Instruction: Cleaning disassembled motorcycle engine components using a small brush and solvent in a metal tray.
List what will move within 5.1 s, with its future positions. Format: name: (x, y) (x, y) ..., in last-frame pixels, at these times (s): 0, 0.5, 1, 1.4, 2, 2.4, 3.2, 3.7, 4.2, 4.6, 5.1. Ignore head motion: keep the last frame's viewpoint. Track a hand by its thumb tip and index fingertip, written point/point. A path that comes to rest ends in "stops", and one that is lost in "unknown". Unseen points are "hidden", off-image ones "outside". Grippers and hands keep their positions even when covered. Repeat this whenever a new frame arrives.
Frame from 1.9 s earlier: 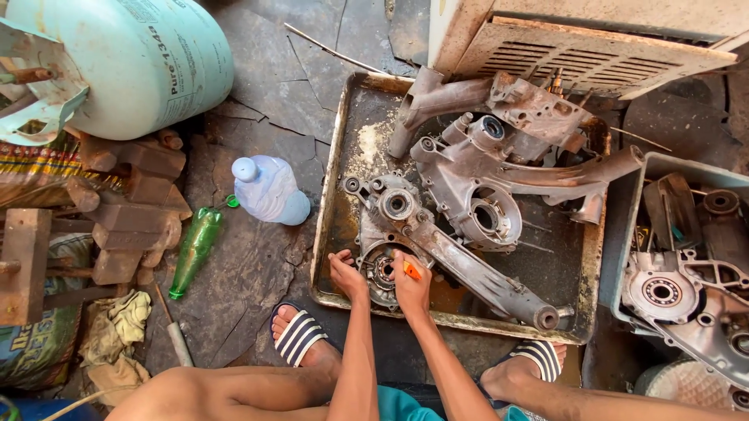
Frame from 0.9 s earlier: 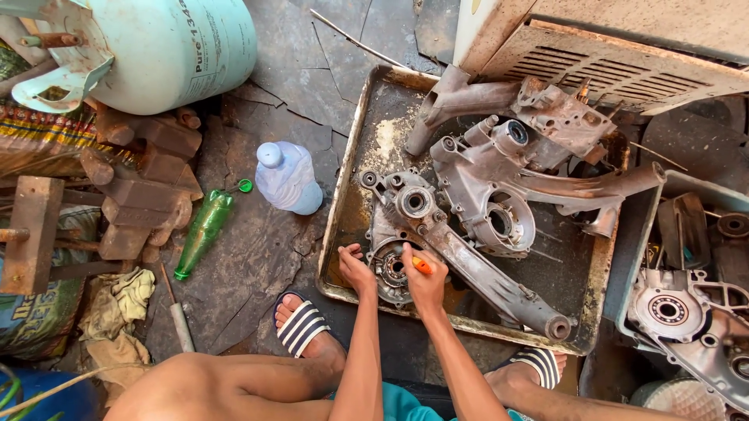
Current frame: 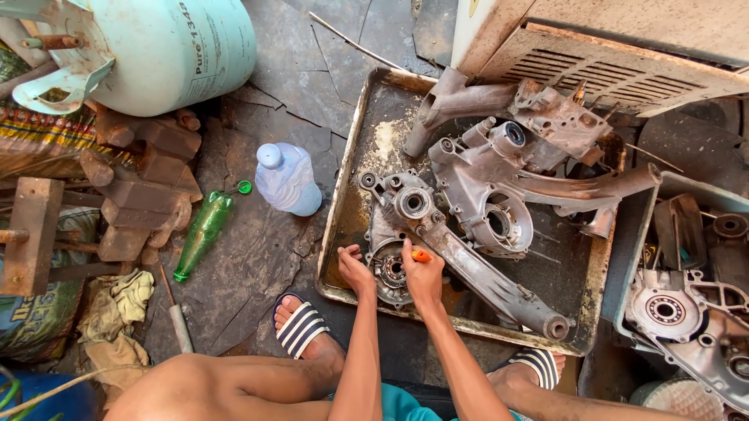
small orange-handled brush: (417, 254) (426, 259) (436, 271) (415, 280) (408, 282) (402, 285) (402, 280) (398, 279) (404, 279) (406, 274) (407, 273)
right hand: (404, 246)/(399, 256) (417, 249)/(412, 255) (429, 258)/(423, 267) (402, 269)/(394, 272) (398, 272)/(390, 276) (395, 276)/(390, 286) (392, 268)/(383, 268) (390, 264)/(381, 267) (392, 267)/(383, 270) (398, 266)/(386, 267) (399, 265)/(387, 266)

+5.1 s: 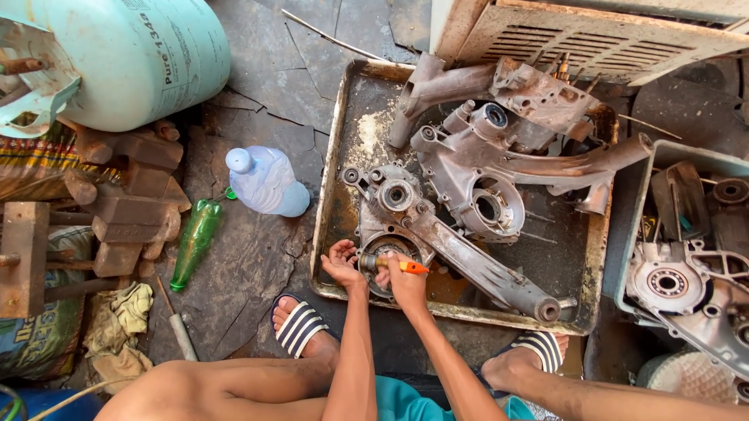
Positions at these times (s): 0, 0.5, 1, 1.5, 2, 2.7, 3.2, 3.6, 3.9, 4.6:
small orange-handled brush: (398, 264) (390, 262) (403, 270) (407, 272) (394, 280) (405, 272) (396, 271) (399, 276) (404, 267) (387, 279)
right hand: (389, 257)/(378, 259) (378, 255)/(370, 264) (389, 267)/(381, 275) (396, 270)/(387, 279) (383, 271)/(385, 291) (389, 268)/(385, 282) (388, 266)/(392, 285) (387, 271)/(390, 288) (392, 265)/(390, 282) (374, 277)/(387, 293)

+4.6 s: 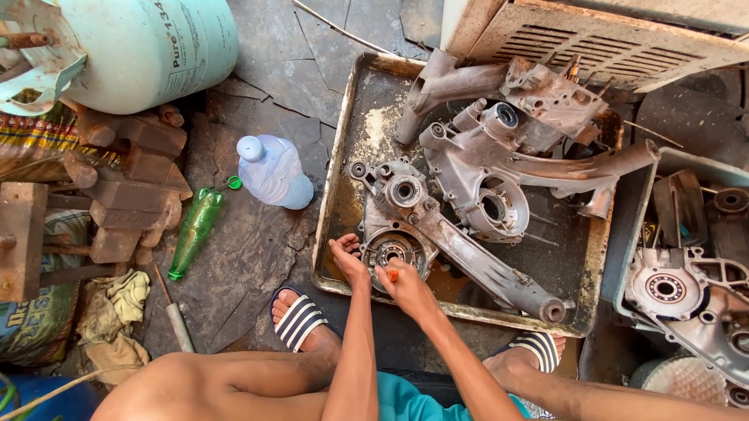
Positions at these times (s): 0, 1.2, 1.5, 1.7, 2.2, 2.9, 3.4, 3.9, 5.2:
small orange-handled brush: (391, 275) (403, 266) (406, 263) (408, 259) (408, 254) (411, 276) (413, 280) (408, 256) (416, 278)
right hand: (378, 273)/(391, 289) (386, 263)/(397, 284) (389, 262)/(397, 282) (391, 255)/(397, 275) (397, 253)/(406, 273) (395, 278)/(407, 287) (398, 278)/(410, 293) (397, 260)/(408, 281) (398, 274)/(410, 289)

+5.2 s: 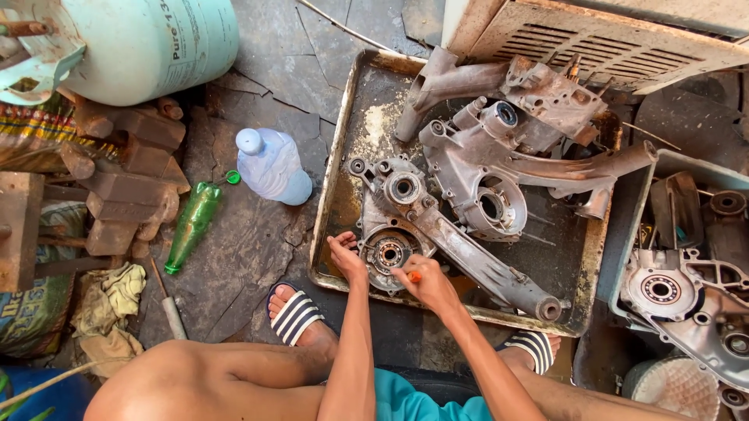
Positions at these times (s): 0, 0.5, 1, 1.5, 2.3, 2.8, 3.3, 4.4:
small orange-handled brush: (412, 276) (411, 283) (415, 282) (420, 259) (422, 263) (417, 269) (410, 267) (419, 271)
right hand: (394, 271)/(407, 286) (394, 283)/(400, 292) (396, 285)/(402, 292) (406, 259)/(414, 274) (404, 256)/(401, 258) (397, 256)/(392, 255) (392, 256)/(389, 261) (406, 255)/(401, 267)

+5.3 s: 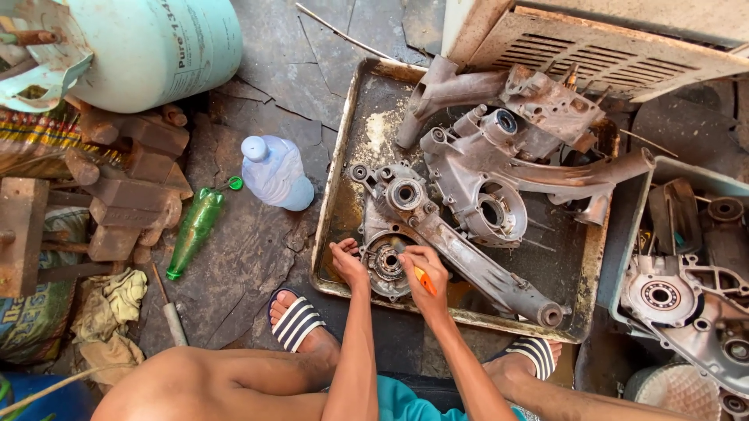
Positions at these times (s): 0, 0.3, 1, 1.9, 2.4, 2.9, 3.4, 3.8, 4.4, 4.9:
small orange-handled brush: (418, 272) (413, 275) (413, 270) (411, 262) (402, 254) (379, 252) (369, 252) (364, 238) (382, 229) (389, 236)
right hand: (402, 255)/(399, 258) (398, 259)/(392, 265) (395, 257)/(392, 260) (400, 242)/(388, 248) (387, 238)/(383, 235) (369, 234)/(369, 230) (369, 233)/(364, 224) (361, 231)/(359, 218) (359, 226)/(360, 228) (368, 228)/(371, 235)

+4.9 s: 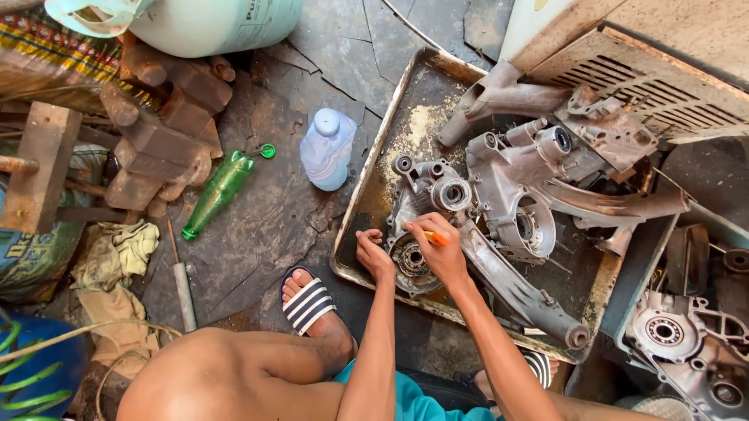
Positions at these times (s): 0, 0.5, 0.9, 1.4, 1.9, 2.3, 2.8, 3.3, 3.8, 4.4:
small orange-handled brush: (427, 235) (419, 254) (427, 259) (433, 266) (424, 264) (451, 278) (459, 271) (458, 279) (480, 295) (481, 301)
right hand: (407, 224)/(409, 231) (405, 239)/(405, 240) (411, 241)/(402, 245) (421, 246)/(417, 246) (413, 244)/(412, 244) (444, 258)/(437, 258) (454, 249)/(445, 251) (454, 257)/(448, 257) (474, 270)/(460, 273) (476, 276)/(461, 278)

